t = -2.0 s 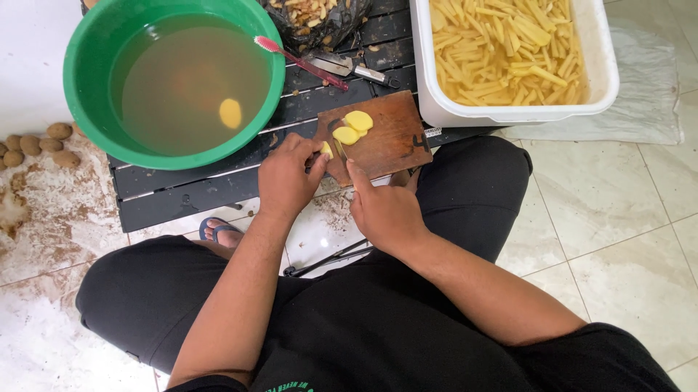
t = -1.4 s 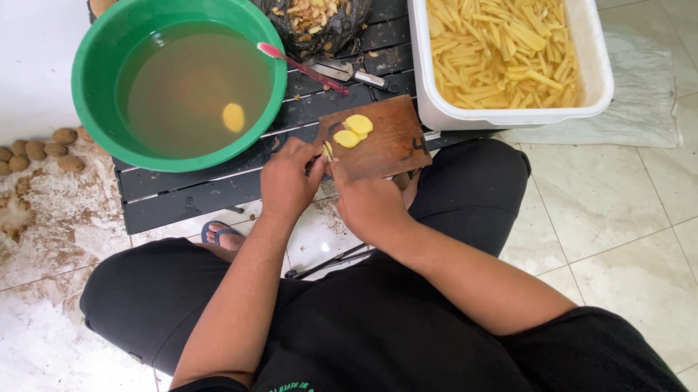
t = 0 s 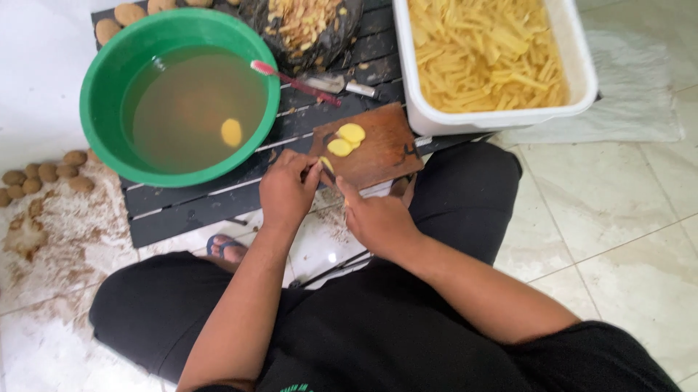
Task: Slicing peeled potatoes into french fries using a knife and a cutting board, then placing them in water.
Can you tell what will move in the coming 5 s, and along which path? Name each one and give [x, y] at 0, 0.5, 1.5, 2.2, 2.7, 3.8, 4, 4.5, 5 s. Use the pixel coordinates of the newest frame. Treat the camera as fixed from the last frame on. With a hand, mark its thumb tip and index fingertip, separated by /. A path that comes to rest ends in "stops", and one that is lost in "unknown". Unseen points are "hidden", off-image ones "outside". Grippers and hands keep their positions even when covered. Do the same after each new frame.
orange-handled knife: [334, 179] [361, 175] [352, 176] [341, 163] [337, 172] [330, 170] [342, 186] [328, 157] [331, 175]
bunch of potato strips: [326, 164] [346, 163] stops
round potato slice: [339, 147] [339, 147] [327, 162] stops
left hand: [319, 165]/[316, 162] [337, 157]/[333, 141] [327, 172]/[315, 185] [325, 170]/[319, 154] [324, 168]/[317, 154] [320, 167]/[315, 153] [320, 166]/[316, 153] [315, 167]/[315, 158] [315, 167]/[315, 159]
right hand: [349, 212]/[343, 183] [378, 203]/[368, 178] [363, 201]/[360, 182] [356, 193]/[355, 179] [359, 212]/[345, 179] [351, 208]/[339, 172] [368, 229]/[353, 195] [340, 185]/[336, 164] [348, 211]/[337, 180]

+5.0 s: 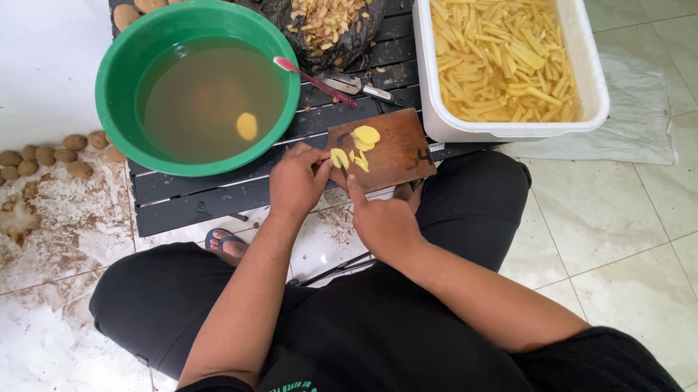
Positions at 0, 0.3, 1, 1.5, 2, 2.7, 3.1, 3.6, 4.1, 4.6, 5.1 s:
orange-handled knife: [346, 173] [356, 184] [338, 161] [352, 181] [390, 167] [363, 197] [362, 175] [347, 163] [359, 182] [341, 155] [355, 184]
round potato slice: [366, 134] [366, 134] [366, 134] [366, 134] [366, 134] [337, 141] [335, 159] stops
left hand: [329, 164]/[329, 156] [328, 165]/[329, 157] [329, 164]/[328, 160] [329, 164]/[326, 160] [346, 157]/[343, 152] [332, 140]/[336, 132] [327, 153]/[328, 138] [336, 176]/[333, 153] [335, 171]/[331, 152] stops
right hand: [361, 211]/[352, 179] [373, 216]/[371, 195] [349, 192]/[344, 165] [372, 214]/[364, 184] [402, 194]/[393, 161] [379, 217]/[365, 191] [372, 194]/[363, 168] [359, 186]/[352, 164] [379, 215]/[368, 183] [350, 183]/[344, 156] [377, 217]/[362, 183]

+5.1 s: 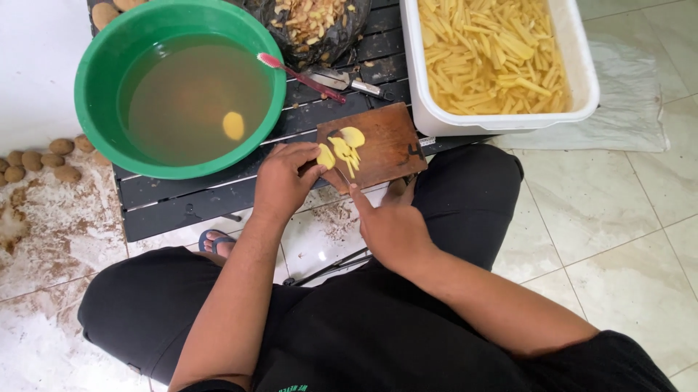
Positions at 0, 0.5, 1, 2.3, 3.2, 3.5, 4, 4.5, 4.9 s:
orange-handled knife: [347, 182] [331, 151] [330, 164] [338, 185] [323, 163] [343, 187] [401, 154] [389, 173] [353, 189]
round potato slice: [352, 136] [352, 136] [352, 136] [352, 136] [352, 136] [352, 136] [356, 138] [357, 137] [329, 123]
left hand: [323, 167]/[320, 150] [321, 165]/[319, 152] [319, 165]/[318, 153] [319, 163]/[320, 155] [317, 161]/[317, 153] [322, 161]/[319, 153] [356, 144]/[354, 129] [361, 140]/[354, 135] [337, 126]/[338, 111]
right hand: [370, 214]/[354, 180] [341, 181]/[336, 157] [346, 201]/[336, 164] [360, 222]/[348, 189] [334, 198]/[327, 163] [361, 223]/[350, 192] [411, 181]/[406, 146] [399, 201]/[391, 168] [368, 213]/[355, 188]

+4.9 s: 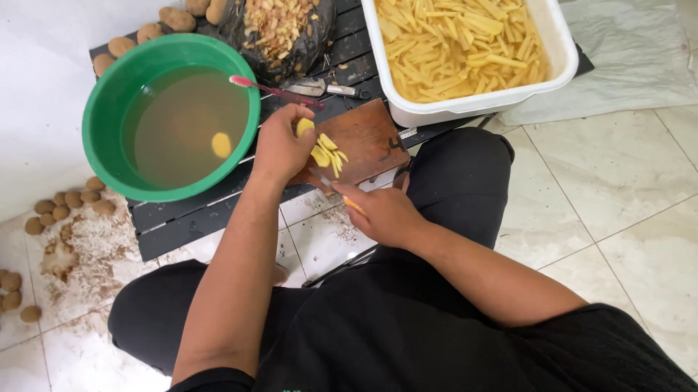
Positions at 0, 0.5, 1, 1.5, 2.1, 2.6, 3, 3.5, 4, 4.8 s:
orange-handled knife: [333, 188] [336, 158] [329, 172] [319, 165] [334, 173] [306, 157] [320, 176] [310, 164] [309, 170] [308, 170]
bunch of potato strips: [328, 154] [337, 142] stops
round potato slice: [304, 128] [302, 173] [309, 163] stops
left hand: [311, 131]/[311, 116] [298, 170]/[302, 153] [313, 175]/[303, 158] [311, 175]/[306, 162] [310, 171]/[305, 161] [309, 174]/[305, 163] [308, 171]/[305, 161] [305, 172]/[303, 163] stops
right hand: [350, 210]/[336, 187] [349, 182]/[340, 159] [347, 202]/[336, 175] [331, 189]/[336, 187] [352, 204]/[344, 179] [315, 189]/[321, 181] [343, 214]/[328, 181] [324, 195]/[323, 175] [334, 203]/[315, 171] [329, 204]/[319, 178]

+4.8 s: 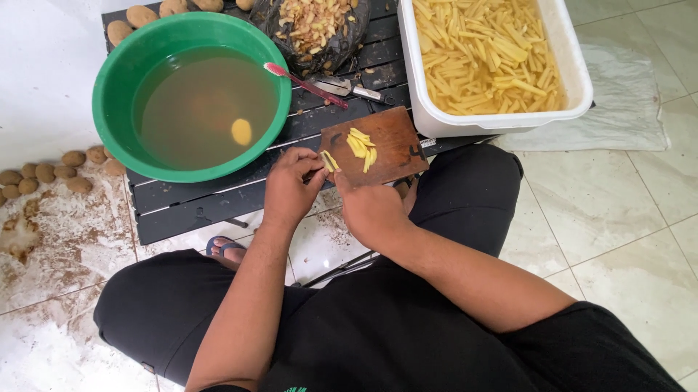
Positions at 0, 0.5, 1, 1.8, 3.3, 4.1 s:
orange-handled knife: [333, 169] [330, 164] [345, 174] [379, 169] [459, 119] [545, 68]
wooden cutting board: [373, 150] [373, 150] [373, 150] [375, 146] [438, 84] [462, 103]
bunch of potato strips: [361, 147] [361, 147] [361, 147] [361, 147] [420, 89] hidden
left hand: [326, 171]/[323, 164] [326, 172]/[323, 165] [328, 171]/[323, 166] [348, 172]/[356, 165] [393, 165]/[369, 145] [415, 151]/[397, 136]
right hand: [350, 204]/[343, 178] [344, 203]/[336, 169] [366, 210]/[357, 181] [395, 183]/[393, 179] [498, 156]/[486, 132] [560, 102]/[552, 88]

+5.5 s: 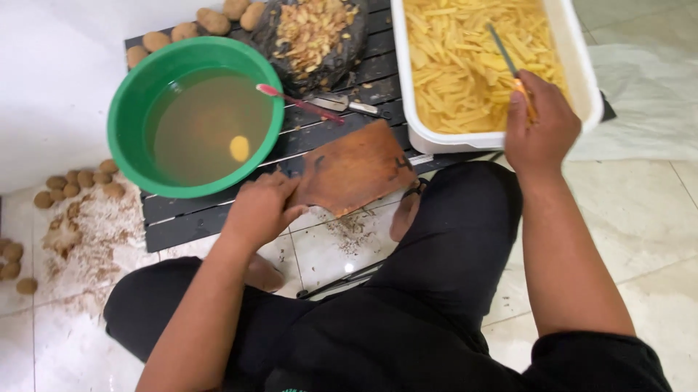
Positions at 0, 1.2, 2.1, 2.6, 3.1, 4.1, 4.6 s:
orange-handled knife: [513, 71] [371, 155] [354, 176] [481, 139] [503, 137] [482, 81] [454, 55]
wooden cutting board: [354, 168] [335, 167] stops
peeled potato piece: [239, 148] [237, 130] [313, 169] stops
left hand: [305, 210]/[295, 193] [237, 131]/[230, 127] [323, 186]/[315, 155] [328, 180]/[316, 152] [327, 180]/[315, 151] [321, 181]/[314, 152] [321, 182]/[314, 152]
right hand: [518, 91]/[521, 72] [391, 165]/[387, 173] [370, 192]/[362, 174] [494, 173]/[489, 154] [521, 138]/[522, 135] [498, 81]/[499, 86] [469, 56]/[468, 66]

